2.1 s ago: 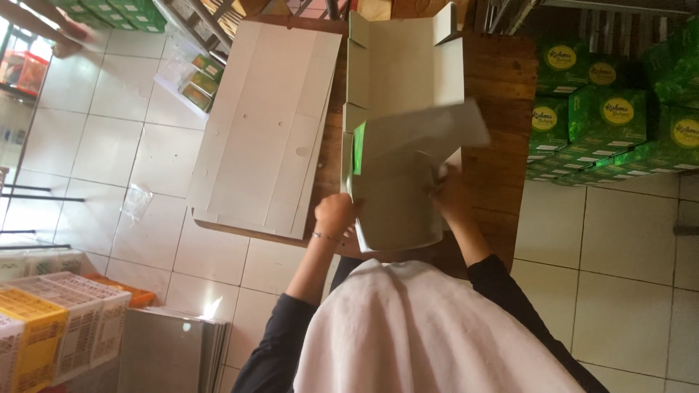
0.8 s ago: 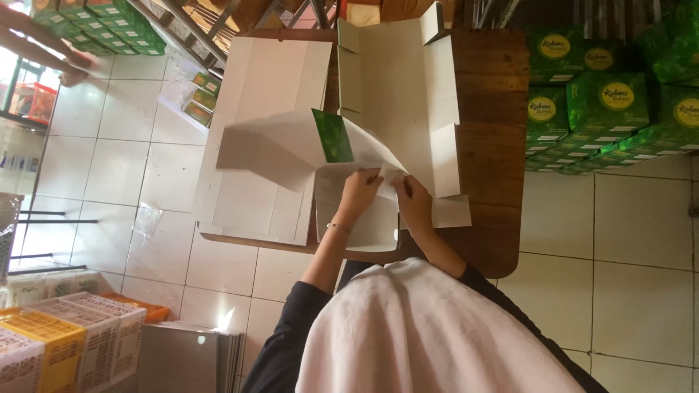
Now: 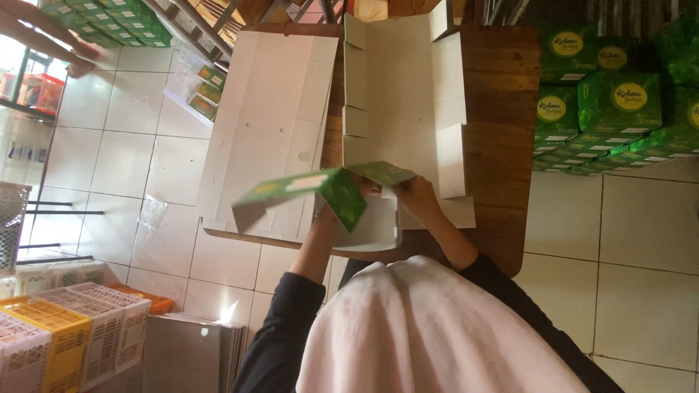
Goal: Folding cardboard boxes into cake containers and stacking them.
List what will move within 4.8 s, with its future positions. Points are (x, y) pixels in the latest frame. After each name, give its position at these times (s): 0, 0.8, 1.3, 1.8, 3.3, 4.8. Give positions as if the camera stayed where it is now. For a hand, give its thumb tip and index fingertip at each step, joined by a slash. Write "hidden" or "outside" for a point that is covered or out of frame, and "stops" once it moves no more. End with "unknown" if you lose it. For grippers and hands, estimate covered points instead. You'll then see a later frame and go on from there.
green Kahuna Bakery cake box: (344, 202) (349, 209) (363, 199) (363, 188) (356, 177) (384, 203)
left hand: (369, 192)/(364, 188) (353, 202)/(348, 190) (380, 208)/(376, 192) (388, 182)/(375, 157) (372, 181)/(364, 178) (404, 184)/(411, 171)
right hand: (391, 181)/(397, 179) (405, 168)/(397, 172) (406, 173)/(411, 165) (408, 171)/(419, 168) (389, 181)/(395, 178) (424, 188)/(435, 181)

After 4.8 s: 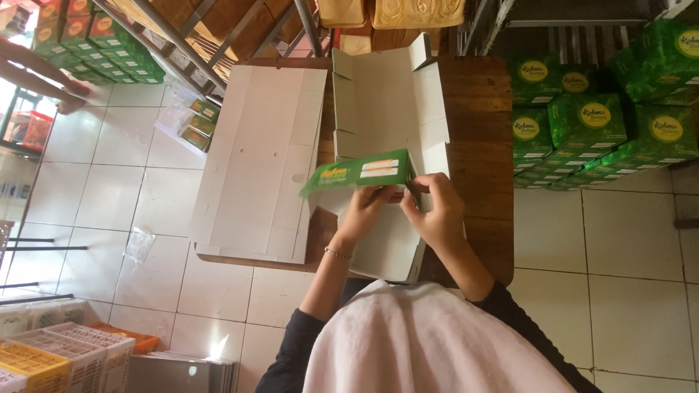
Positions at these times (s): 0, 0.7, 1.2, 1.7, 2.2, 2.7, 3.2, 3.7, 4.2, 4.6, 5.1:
green Kahuna Bakery cake box: (371, 207) (396, 188) (418, 182) (412, 185) (412, 187) (418, 195) (409, 195) (404, 195) (392, 193) (392, 208) (391, 213)
left hand: (390, 190)/(396, 178) (344, 185)/(341, 171) (366, 180)/(362, 176) (382, 192)/(376, 187) (379, 197)/(376, 189) (379, 196)/(376, 184) (387, 207)/(376, 194) (365, 195)/(359, 188) (350, 184)/(344, 168) (339, 201)/(348, 177) (360, 208)/(349, 202)
right hand: (407, 189)/(416, 182) (445, 165)/(458, 160) (387, 202)/(398, 191) (391, 201)/(399, 198) (393, 201)/(401, 198) (398, 207)/(397, 198) (396, 199)/(393, 192) (394, 193)/(389, 190) (422, 187)/(443, 170) (430, 193)/(425, 174) (427, 208)/(426, 188)

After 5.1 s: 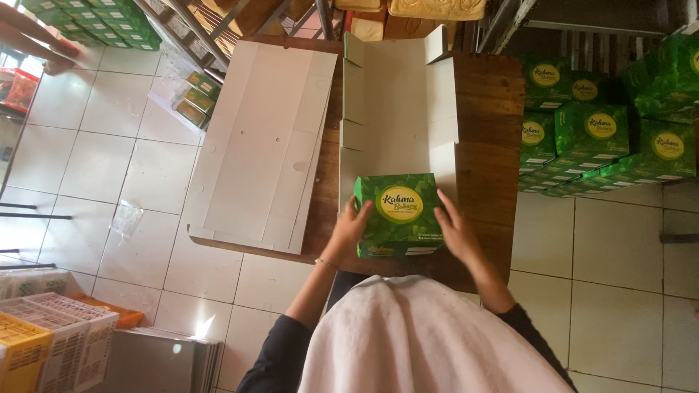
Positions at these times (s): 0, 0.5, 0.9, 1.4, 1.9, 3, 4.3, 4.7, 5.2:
left hand: (366, 205)/(354, 198) (372, 209)/(357, 198) (368, 211)/(349, 209) (372, 219)/(355, 210) (360, 222)/(350, 214) (361, 221)/(354, 213) (369, 217)/(368, 227) (366, 216)/(358, 219) (358, 225)/(353, 223)
right hand: (436, 212)/(436, 191) (419, 219)/(440, 195) (434, 215)/(451, 207) (435, 224)/(443, 213) (436, 226)/(442, 216) (440, 220)/(441, 216) (450, 216)/(441, 216) (447, 219)/(443, 219) (440, 221)/(442, 217)

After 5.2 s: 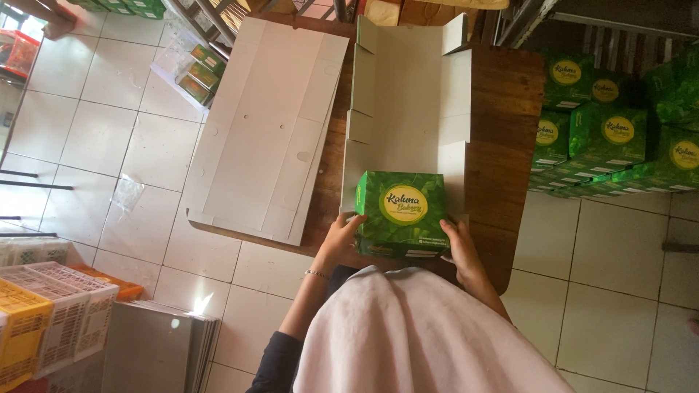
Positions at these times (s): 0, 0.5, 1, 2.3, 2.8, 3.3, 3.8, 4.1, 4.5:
green Kahuna Bakery cake box: (401, 212) (403, 211) (415, 198) (513, 74) stops
pre-creased cardboard box blank with flaps: (410, 122) (410, 122) (410, 122) (410, 122) (410, 122) (405, 148) (401, 149) (402, 150) (397, 150)
left hand: (361, 220)/(355, 216) (370, 225)/(360, 209) (383, 218)/(371, 197) (481, 100)/(468, 84) (392, 142)/(390, 130) (344, 216)/(336, 202) (349, 233)/(336, 206) (340, 232)/(330, 207) (337, 230)/(330, 211)
right hand: (445, 222)/(447, 217) (436, 224)/(437, 210) (438, 220)/(447, 199) (540, 96)/(550, 93) (509, 167)/(521, 160) (445, 247)/(473, 234) (436, 245)/(468, 231) (428, 251)/(461, 234) (430, 251)/(452, 235)

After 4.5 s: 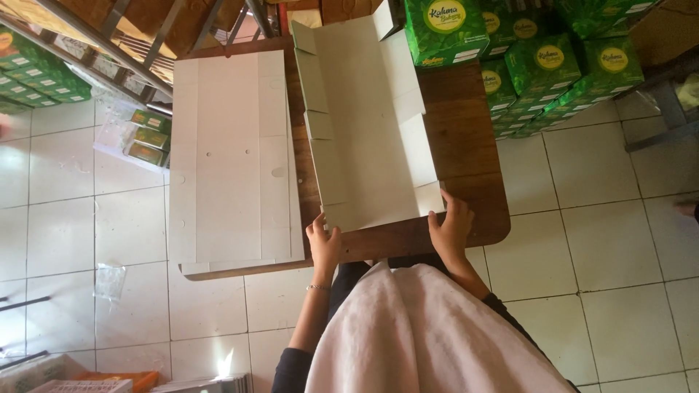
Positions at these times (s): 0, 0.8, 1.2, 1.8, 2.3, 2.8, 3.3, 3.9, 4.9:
pre-creased cardboard box blank with flaps: (366, 126) (364, 124) (364, 116) (357, 95) (372, 136) (375, 133) (371, 139) (371, 140) (364, 140)
left hand: (336, 228)/(323, 213) (328, 220)/(318, 211) (380, 239)/(380, 212) (384, 219)/(366, 202) (342, 210)/(350, 205) (352, 208)/(358, 208) (363, 218)/(364, 219) (371, 216)/(371, 220) (365, 227)/(347, 222)
right hand: (430, 213)/(443, 190) (447, 195)/(430, 197) (448, 164)/(436, 166) (477, 83)/(459, 91) (456, 216)/(472, 203) (380, 248)/(381, 235) (385, 220)/(389, 218) (382, 222)/(382, 217) (366, 218)/(361, 214)

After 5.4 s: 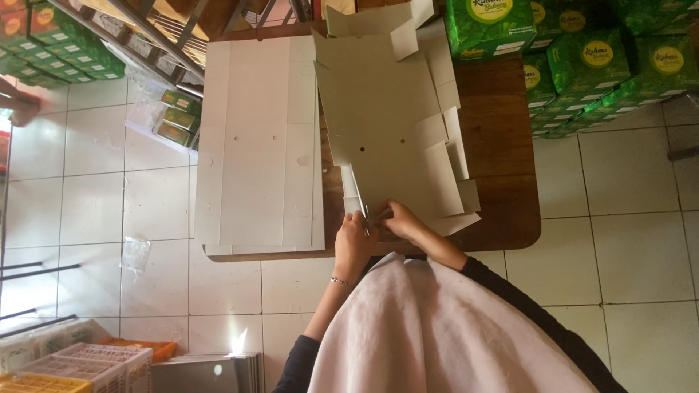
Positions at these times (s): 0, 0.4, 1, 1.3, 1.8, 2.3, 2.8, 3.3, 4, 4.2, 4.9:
pre-creased cardboard box blank with flaps: (384, 136) (380, 137) (382, 129) (377, 130) (377, 128) (382, 131) (371, 140) (386, 141) stops
left hand: (372, 225)/(363, 225) (354, 221)/(348, 223) (432, 245)/(428, 222) (422, 228)/(421, 219) (414, 226)/(413, 227) (396, 217)/(396, 209) (391, 217)/(387, 219) (397, 219)/(390, 224) (402, 229)/(394, 222) (398, 232)/(395, 224) (398, 227)/(398, 216)
right hand: (378, 222)/(376, 211) (396, 211)/(395, 203) (431, 210)/(436, 213) (432, 203)/(432, 210) (440, 199)/(437, 208) (436, 202)/(431, 206) (433, 213)/(446, 208) (414, 224)/(425, 228) (412, 224)/(414, 229) stops

